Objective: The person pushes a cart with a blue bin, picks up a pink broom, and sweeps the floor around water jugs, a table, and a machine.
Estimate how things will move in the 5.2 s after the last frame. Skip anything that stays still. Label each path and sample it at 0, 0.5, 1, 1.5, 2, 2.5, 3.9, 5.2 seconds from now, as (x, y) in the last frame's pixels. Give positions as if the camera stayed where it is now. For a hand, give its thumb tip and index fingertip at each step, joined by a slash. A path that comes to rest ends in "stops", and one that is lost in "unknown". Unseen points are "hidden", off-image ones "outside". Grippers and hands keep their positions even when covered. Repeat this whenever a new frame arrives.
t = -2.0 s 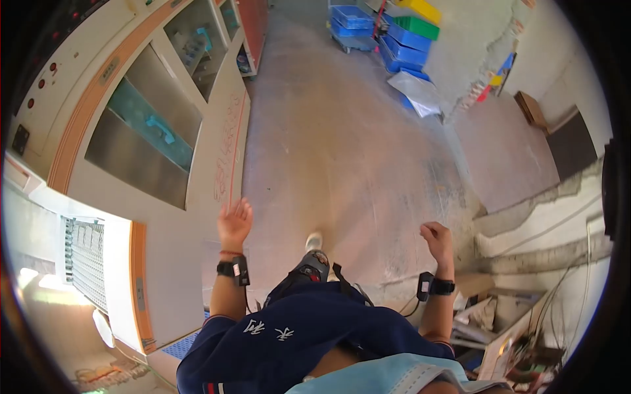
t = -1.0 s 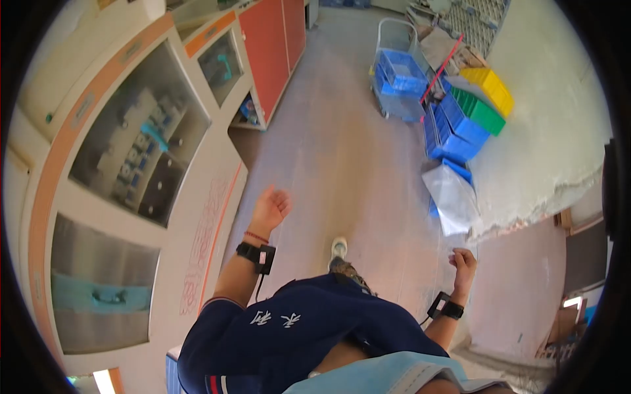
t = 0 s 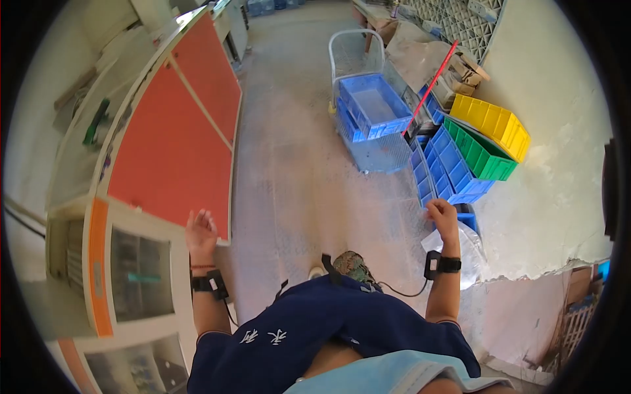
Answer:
pink broom with red handle: (427, 95) (427, 95) (427, 95) (440, 96) (446, 118) (438, 142) (387, 132) (364, 35)
platform cart with blue bins: (373, 113) (373, 113) (373, 113) (370, 114) (369, 117) (369, 121) (322, 70) (295, 48)
left hand: (191, 212)/(201, 212) (274, 70)/(281, 72) (299, 32)/(303, 35) (340, 36)/(336, 35) (336, 40)/(336, 41) (332, 46)/(331, 46) (290, 61)/(287, 64) (271, 49)/(269, 53)
right hand: (429, 205)/(428, 205) (448, 103)/(447, 108) (445, 58)/(450, 62) (449, 52)/(451, 55) (459, 74)/(457, 75) (450, 96)/(446, 97) (398, 71)/(398, 78) (362, 1)/(363, 2)

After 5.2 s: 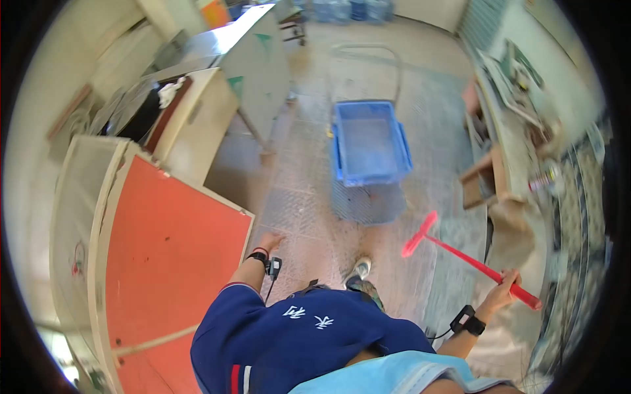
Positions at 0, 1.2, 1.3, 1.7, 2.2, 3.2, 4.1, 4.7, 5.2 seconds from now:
pink broom with red handle: (467, 259) (462, 72) (462, 65) (465, 51) (447, 33) (387, 4) outside outside outside
left hand: (283, 234)/(280, 238) (356, 124)/(355, 129) (373, 113)/(372, 117) (419, 69)/(416, 73) (403, 33)/(398, 36) (382, 16)/(382, 16) (416, 5)/(417, 5) (368, 9)/(367, 9) (427, 7)/(426, 7)
right hand: (515, 271)/(513, 270) (479, 61)/(478, 62) (477, 56)/(476, 56) (477, 44)/(476, 44) (456, 16)/(456, 17) outside outside outside outside

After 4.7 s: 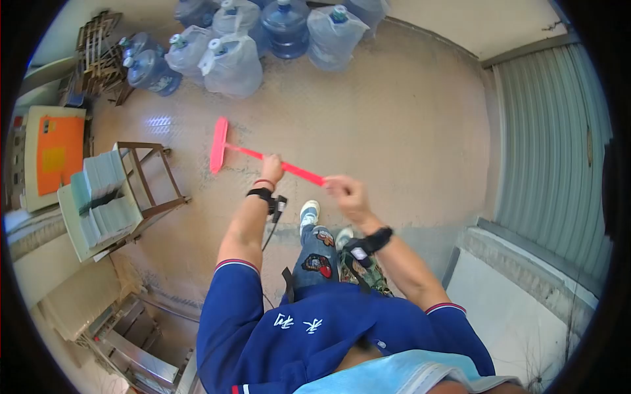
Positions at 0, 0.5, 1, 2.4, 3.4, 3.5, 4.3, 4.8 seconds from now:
pink broom with red handle: (268, 161) (475, 174) (443, 66) (538, 132) (552, 133) (554, 125) (537, 187) (525, 203)
left hand: (281, 164)/(280, 163) (470, 195)/(469, 193) (433, 88)/(429, 85) (526, 153)/(524, 153) (538, 149)/(536, 147) (540, 137)/(539, 136) (518, 199)/(516, 201) (509, 205)/(508, 205)
right hand: (332, 183)/(326, 182) (535, 217)/(529, 221) (509, 95)/(505, 95) (575, 152)/(572, 153) (583, 147)/(581, 147) (583, 146)/(581, 146) (568, 198)/(566, 196) (534, 220)/(532, 218)

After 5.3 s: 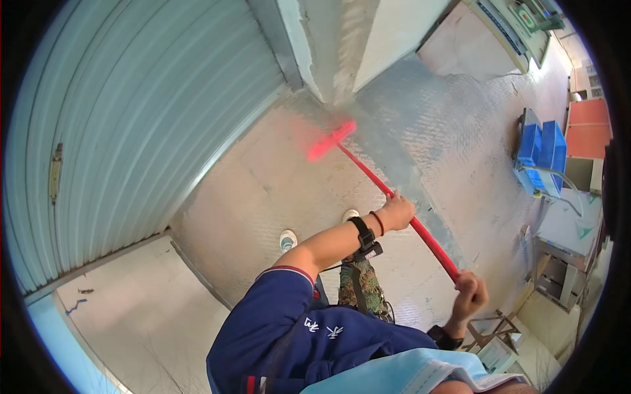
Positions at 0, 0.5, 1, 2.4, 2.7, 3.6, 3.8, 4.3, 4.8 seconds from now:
pink broom with red handle: (392, 199) (362, 181) (446, 227) (374, 301) (407, 288) (441, 213) (501, 162) (514, 121) (539, 117)
left hand: (400, 214)/(401, 209) (363, 191)/(361, 189) (447, 235)/(445, 230) (376, 287)/(371, 287) (414, 272)/(410, 270) (435, 211)/(432, 210) (493, 170)/(491, 167) (501, 135)/(499, 132) (531, 131)/(529, 130)
right hand: (475, 280)/(463, 285) (433, 222)/(427, 223) (518, 309)/(507, 307) (439, 308)/(438, 309) (466, 294)/(468, 296) (507, 208)/(504, 214) (558, 173)/(557, 181) (572, 140)/(568, 144) (582, 133)/(580, 142)

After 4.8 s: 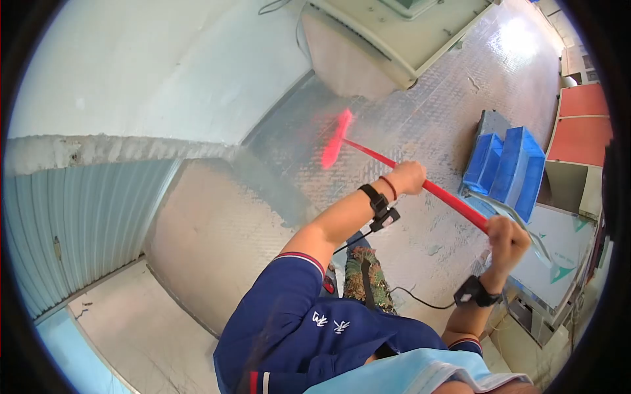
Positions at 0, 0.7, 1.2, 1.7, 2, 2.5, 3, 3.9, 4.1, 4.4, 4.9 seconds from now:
pink broom with red handle: (406, 173) (431, 175) (399, 207) (438, 196) (435, 240) (313, 313) (471, 249) (488, 249) (507, 244) (459, 253) (354, 315)
platform cart with blue bins: (505, 171) (505, 171) (505, 171) (505, 171) (505, 171) (505, 171) (505, 171) (505, 171) (505, 171) (508, 176) (499, 197)
left hand: (415, 183)/(412, 181) (424, 193)/(424, 192) (392, 214)/(391, 212) (438, 202)/(436, 197) (439, 229)/(438, 223) (323, 301)/(320, 299) (470, 229)/(468, 225) (482, 233)/(479, 232) (494, 224)/(493, 224) (469, 244)/(472, 243) (360, 311)/(363, 309)
right hand: (504, 214)/(492, 232) (497, 230)/(487, 240) (485, 248)/(478, 251) (502, 243)/(502, 255) (484, 328)/(481, 335) (346, 330)/(356, 329) (506, 312)/(510, 318) (530, 285)/(536, 287) (536, 305)/(543, 295) (532, 262)/(544, 244) (518, 264)/(523, 259)

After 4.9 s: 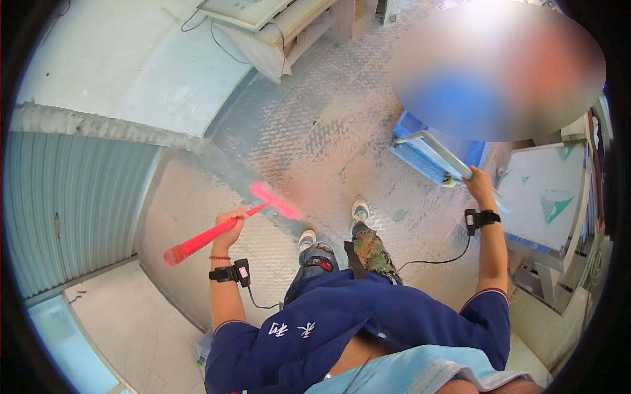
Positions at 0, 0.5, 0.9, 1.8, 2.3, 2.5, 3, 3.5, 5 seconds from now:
pink broom with red handle: (235, 222) (190, 273) (200, 304) (255, 339) outside outside outside outside (254, 380)
platform cart with blue bins: (442, 133) (374, 172) (319, 208) (245, 369) (245, 369) (245, 369) hidden hidden hidden
left hand: (241, 219)/(244, 218) (194, 271)/(198, 269) (204, 302)/(206, 302) (250, 322)/(263, 318) outside outside outside outside outside
right hand: (464, 178)/(469, 171) (318, 213)/(330, 197) (237, 268)/(246, 246) (255, 366)/(260, 365) outside outside (286, 384)/(284, 378) (289, 379)/(288, 380) (262, 367)/(260, 368)

